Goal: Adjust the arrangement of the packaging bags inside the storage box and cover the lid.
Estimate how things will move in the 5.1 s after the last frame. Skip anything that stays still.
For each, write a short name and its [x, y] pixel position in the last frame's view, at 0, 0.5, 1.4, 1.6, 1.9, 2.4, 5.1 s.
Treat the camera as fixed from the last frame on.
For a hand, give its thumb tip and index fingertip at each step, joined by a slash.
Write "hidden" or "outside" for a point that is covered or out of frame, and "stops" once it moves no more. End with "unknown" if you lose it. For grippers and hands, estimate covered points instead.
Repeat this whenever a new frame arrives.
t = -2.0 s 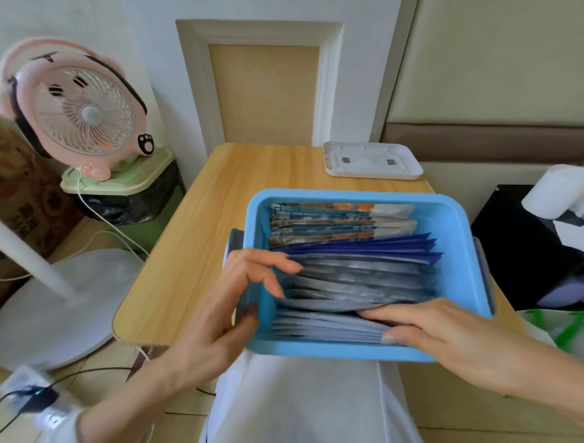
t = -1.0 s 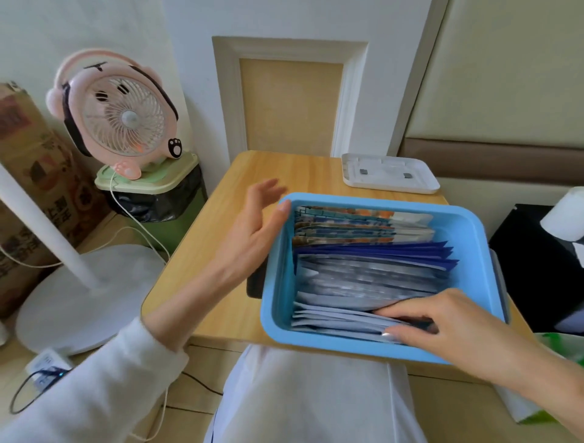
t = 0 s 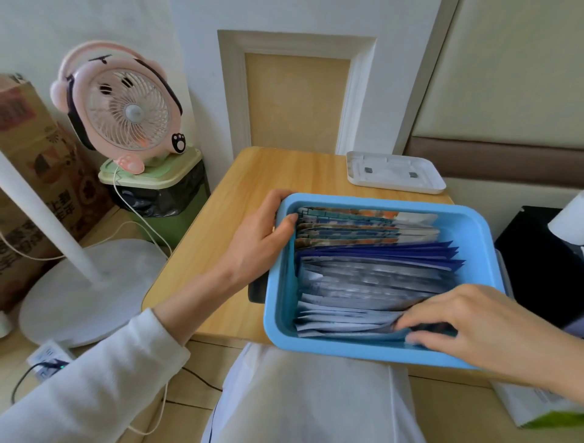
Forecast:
blue plastic storage box: [381, 277] [384, 276] [384, 262] [384, 212] [384, 213] [384, 211] [386, 207]
stack of packaging bags: [370, 278] [371, 273] [372, 265] [373, 217] [378, 220] [384, 209] [386, 212]
left hand: [297, 214]/[304, 200] [295, 207]/[305, 199] [281, 204]/[290, 195] [290, 226]/[291, 217] [313, 238]/[310, 228] [384, 289]/[425, 276] [405, 226]/[445, 185]
right hand: [394, 338]/[376, 332] [445, 309]/[428, 316] [457, 232]/[476, 221] [429, 136]/[435, 104] [388, 138]/[379, 119] [378, 137]/[371, 130] [397, 142]/[398, 135]

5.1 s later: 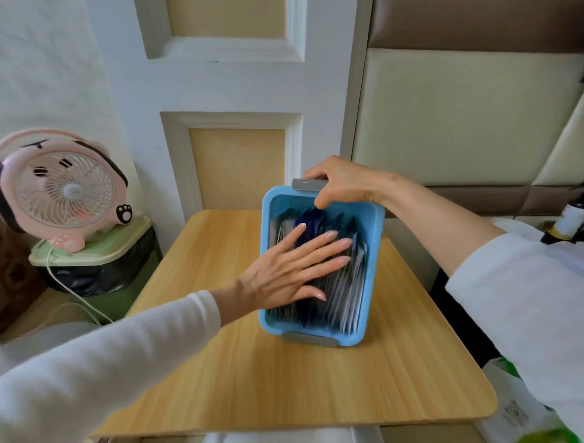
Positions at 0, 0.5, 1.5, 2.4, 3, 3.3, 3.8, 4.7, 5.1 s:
blue plastic storage box: [319, 265] [319, 264] [321, 265] [320, 266] [321, 264] [322, 264] [322, 263] [328, 298] [329, 298]
stack of packaging bags: [319, 271] [316, 271] [318, 272] [319, 272] [318, 266] [318, 268] [318, 267] [318, 286] [318, 285]
left hand: [338, 282]/[361, 243] [307, 297]/[291, 257] [301, 297]/[276, 257] [322, 294]/[305, 249] [359, 309]/[374, 268] [364, 309]/[368, 264] [350, 305]/[362, 266] [246, 242]/[245, 261] [255, 251]/[263, 269]
right hand: [320, 206]/[318, 202] [326, 207]/[325, 200] [326, 208]/[321, 202] [326, 208]/[325, 200] [327, 208]/[322, 204] [327, 207]/[317, 207] [325, 206]/[318, 200] [386, 275]/[398, 277] [370, 259]/[370, 264]

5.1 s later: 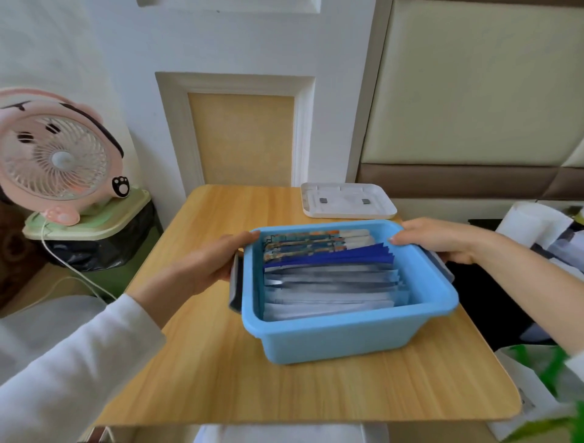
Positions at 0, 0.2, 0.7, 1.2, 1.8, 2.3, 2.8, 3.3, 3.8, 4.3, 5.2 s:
blue plastic storage box: [344, 289] [336, 278] [329, 286] [325, 289] stops
white lid with gray handle: [348, 201] [348, 201] [348, 201] [348, 201] [348, 201] [348, 201] [348, 201] [348, 201] [348, 201] [348, 201] [353, 175]
stack of packaging bags: [333, 276] [323, 266] [322, 272] [333, 272] [333, 272] [325, 276] [329, 277] [325, 277] [315, 269] stops
left hand: [261, 232]/[268, 252] [258, 221]/[263, 243] [301, 239]/[303, 195] [338, 248]/[318, 199] [347, 254]/[346, 217] [312, 260]/[324, 268] [312, 262]/[323, 280] [327, 267]/[330, 265] [263, 209]/[272, 210] [321, 233]/[334, 223] [277, 185]/[274, 160]
right hand: [387, 244]/[386, 250] [386, 247]/[383, 248] [381, 246]/[377, 265] [378, 246]/[377, 264] [379, 247]/[379, 262] [371, 275]/[365, 280] [357, 269]/[360, 266] [358, 265]/[358, 269] [366, 273]/[362, 275] [357, 213]/[348, 214] [376, 178]/[377, 166]

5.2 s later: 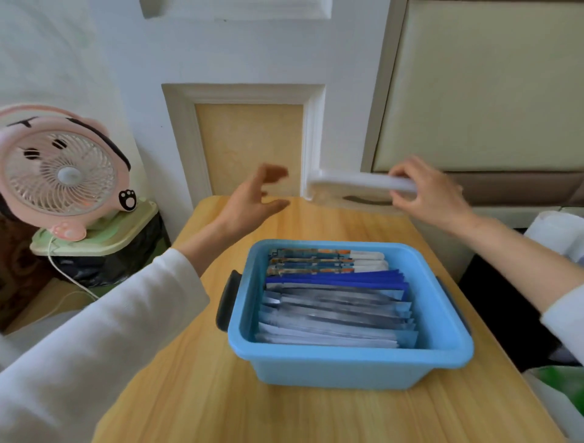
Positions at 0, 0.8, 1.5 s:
white lid with gray handle: [370, 190] [352, 289] [348, 301]
left hand: [288, 202]/[284, 175] [269, 237]/[265, 233] [266, 278]/[251, 285]
right hand: [394, 192]/[395, 179] [408, 242]/[409, 236] [409, 268]/[421, 272]

